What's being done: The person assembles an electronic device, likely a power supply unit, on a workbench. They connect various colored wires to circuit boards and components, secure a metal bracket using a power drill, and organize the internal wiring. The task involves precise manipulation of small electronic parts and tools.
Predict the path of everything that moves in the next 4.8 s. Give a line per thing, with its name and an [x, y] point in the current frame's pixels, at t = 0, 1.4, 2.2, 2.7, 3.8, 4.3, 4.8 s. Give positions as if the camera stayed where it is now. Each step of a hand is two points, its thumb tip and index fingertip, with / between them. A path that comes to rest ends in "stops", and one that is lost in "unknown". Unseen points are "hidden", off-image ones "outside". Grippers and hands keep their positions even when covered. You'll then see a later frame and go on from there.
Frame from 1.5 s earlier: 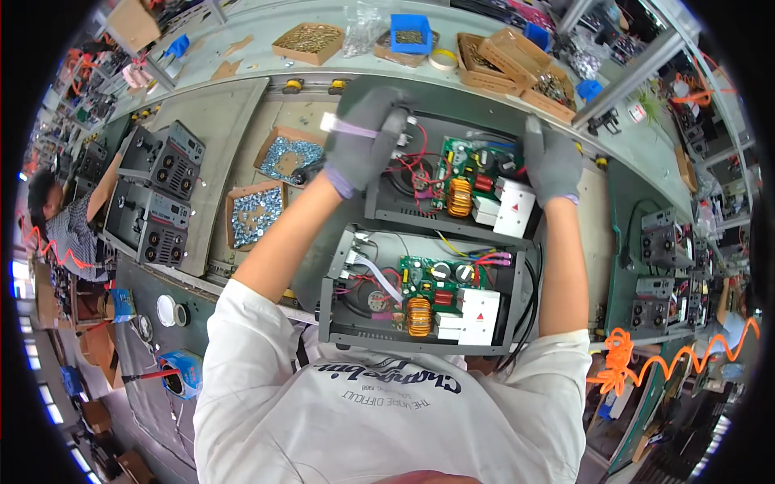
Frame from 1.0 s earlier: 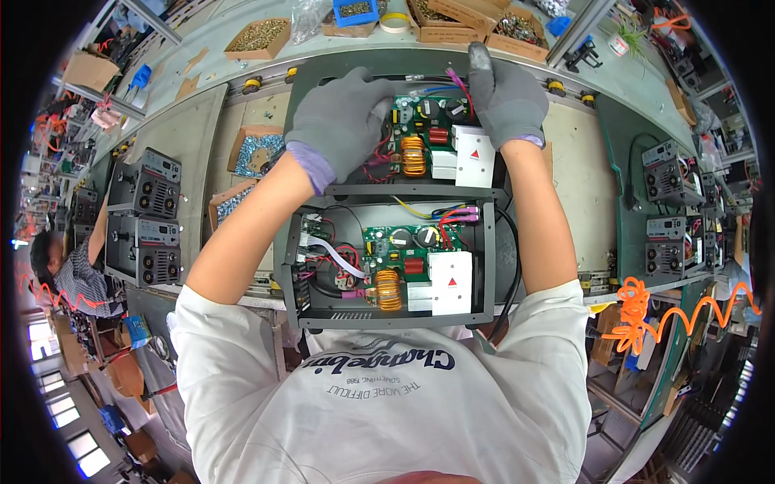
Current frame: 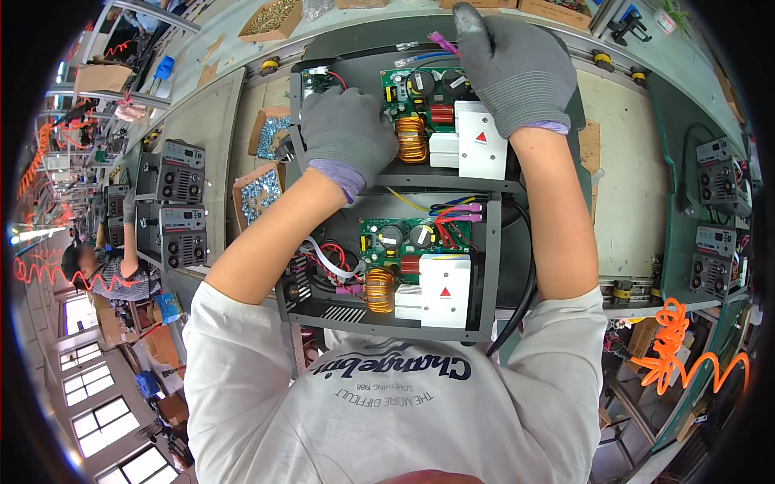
left hand: [378, 120]/[370, 118] [383, 104]/[399, 35] [377, 110]/[382, 74] [383, 107]/[371, 98] [377, 104]/[379, 89] [382, 104]/[376, 100] [380, 107]/[376, 101]
right hand: [463, 12]/[486, 47] [471, 17]/[496, 50] [477, 21]/[496, 46] [470, 27]/[493, 51] [485, 29]/[504, 56] [485, 41]/[502, 62] [483, 44]/[499, 64]

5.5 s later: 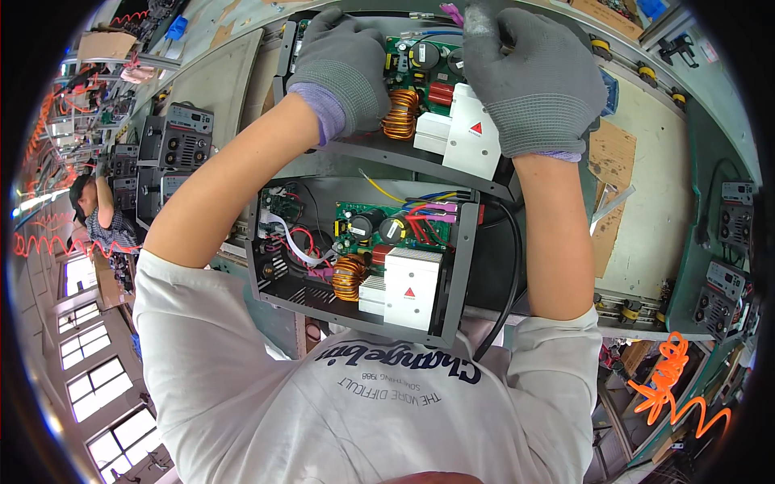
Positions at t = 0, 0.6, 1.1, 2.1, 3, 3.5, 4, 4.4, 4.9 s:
open black power supply chassis: [402, 93] [392, 98] [387, 110] [381, 107] [384, 110] [385, 113] [383, 113] [378, 111] [385, 107]
left hand: [374, 81]/[370, 67] [368, 79]/[404, 8] [332, 29]/[339, 20] [305, 25]/outside [270, 35]/[292, 5] [269, 34]/[291, 5] [270, 34]/[294, 2] [264, 40]/[289, 3] [250, 60]/[272, 26]
right hand: [480, 18]/[505, 42] [462, 6]/[491, 36] [469, 28]/[479, 24] [400, 197]/[374, 159] [346, 64]/[326, 54] [329, 61]/[338, 54] [332, 58]/[339, 55] [324, 69]/[326, 57] [310, 70]/[282, 56]

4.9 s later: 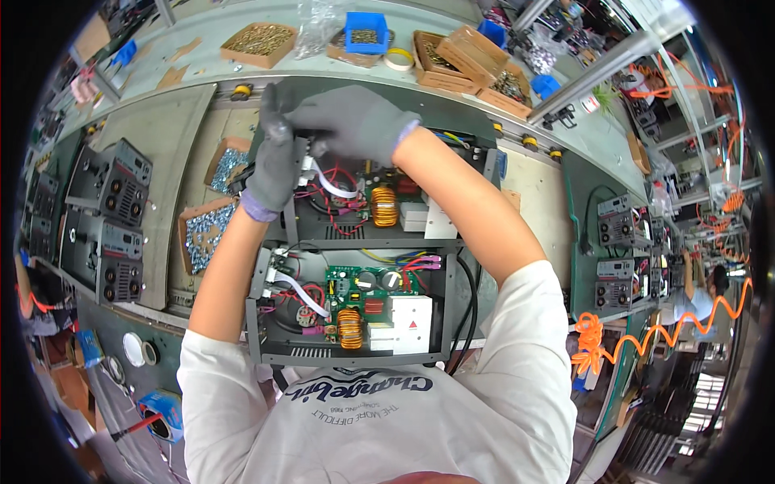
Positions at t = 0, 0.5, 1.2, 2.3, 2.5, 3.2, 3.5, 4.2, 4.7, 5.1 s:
blue wire: [423, 137] [423, 137] [423, 137] [423, 137] [423, 137] [423, 137] [427, 138] [435, 139] [495, 125] [463, 146]
yellow-green ground wire: [455, 138] [455, 138] [455, 138] [455, 138] [455, 138] [447, 136] [449, 134] [454, 128] [463, 137] [446, 110]
left hand: [283, 120]/[278, 89] [339, 139]/[331, 128] [422, 142]/[414, 119] [427, 151]/[421, 141] [435, 169]/[423, 125] [431, 199]/[427, 118] [432, 197]/[427, 120] [431, 160]/[426, 132] [438, 146]/[445, 132] [450, 128]/[427, 135]
right hand: [314, 145]/[294, 124] [462, 108]/[469, 85] [484, 192]/[462, 182] [448, 157]/[445, 144] [452, 158]/[452, 147] [447, 162]/[450, 155] [445, 159]/[443, 150] [460, 141]/[464, 132] [479, 131]/[477, 128] [460, 160]/[460, 145]

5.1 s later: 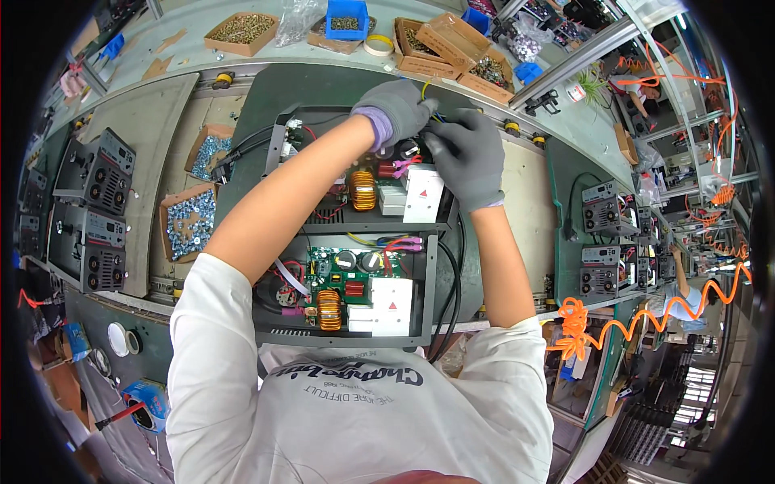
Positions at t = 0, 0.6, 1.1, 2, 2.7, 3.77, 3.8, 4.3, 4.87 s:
blue wire: [438, 119] [421, 97] hidden hidden hidden hidden hidden hidden hidden
left hand: [431, 108]/[407, 116] [425, 93]/[413, 88] [452, 123]/[457, 121] [443, 134]/[436, 125] [442, 136]/[435, 127] [437, 155]/[436, 143] [436, 151]/[431, 140] [438, 140]/[429, 131] [443, 144]/[433, 136]
right hand: [439, 139]/[440, 123] [444, 138]/[447, 128] [444, 159]/[444, 144] [451, 171]/[450, 154] [451, 173]/[449, 154] [466, 152]/[479, 126] [465, 150]/[481, 119] [464, 164]/[481, 116] [463, 165]/[479, 118]

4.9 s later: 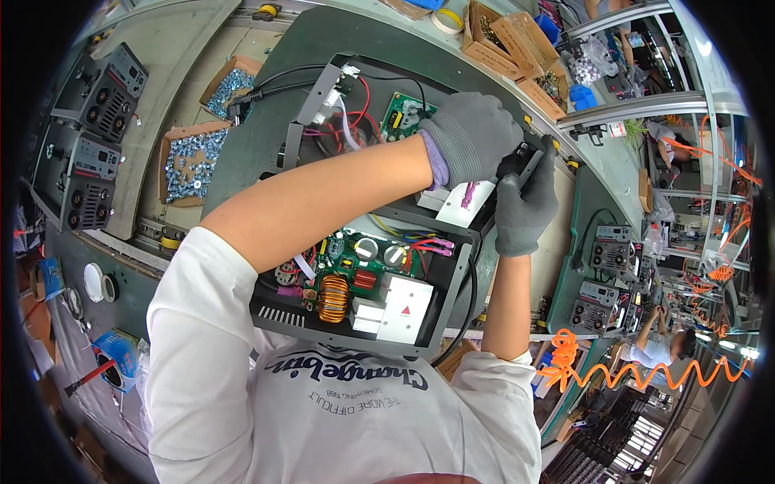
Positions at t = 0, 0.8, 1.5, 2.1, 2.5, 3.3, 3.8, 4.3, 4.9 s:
yellow-green ground wire: hidden [454, 127] [473, 71] stops
red wire with pink connector: [471, 190] [498, 159] [514, 141] [515, 145] [509, 140] [499, 86] stops
red wire with pink connector: [466, 198] [507, 166] [529, 184] [513, 196] [513, 198] [513, 182] [511, 152] [513, 145] [509, 143]
left hand: [501, 150]/[493, 138] [445, 142]/[470, 133] [489, 151]/[495, 136] [485, 135]/[494, 132] [473, 136]/[490, 130] [488, 175]/[510, 163] [488, 150]/[497, 139] [487, 142]/[496, 133] [477, 139]/[492, 133]
right hand: [514, 179]/[545, 136] [485, 162]/[503, 157] [502, 169]/[518, 168] [497, 172]/[508, 183] [494, 174]/[509, 185] [514, 190]/[517, 188] [497, 163]/[532, 135] [496, 170]/[536, 140] [495, 169]/[529, 143]

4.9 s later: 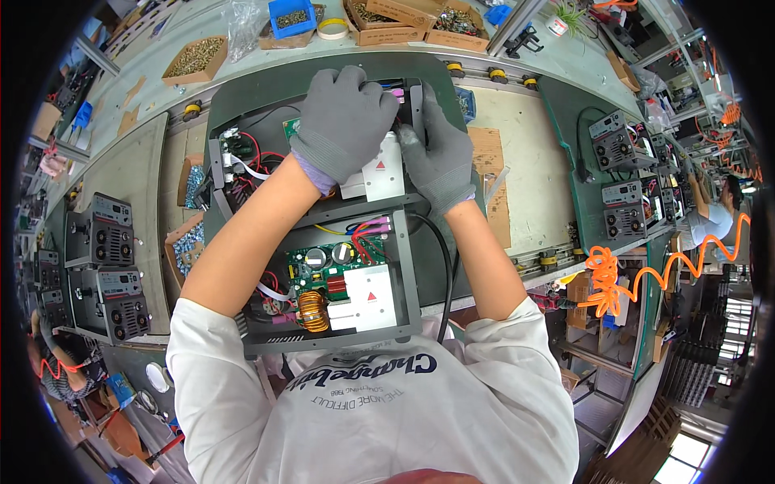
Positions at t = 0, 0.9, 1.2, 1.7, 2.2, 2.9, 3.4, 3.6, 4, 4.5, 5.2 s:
open black power supply chassis: [318, 161] [319, 117] stops
red wire with pink connector: [397, 102] [373, 65] stops
metal bracket strips: [495, 186] [493, 195] [483, 182] [492, 178] [493, 187] [519, 175] [505, 171] [507, 174] [491, 180] [487, 181] [485, 181]
left hand: [371, 117]/[379, 103] [330, 130]/[327, 100] [331, 128]/[326, 103] [335, 129]/[326, 104] [332, 130]/[324, 105] [316, 113]/[313, 87] [183, 140]/[183, 119] [168, 182]/[166, 166] [182, 222]/[180, 210] [187, 227]/[186, 215] [190, 234]/[190, 224]
right hand: [406, 130]/[427, 88] [494, 184]/[503, 191] [474, 200]/[481, 207] [484, 189]/[486, 193] [492, 209]/[493, 207] [503, 187]/[506, 181] [494, 182]/[500, 182] [501, 190]/[511, 189] [486, 190]/[491, 192] [488, 199]/[494, 199] [485, 198]/[496, 195]

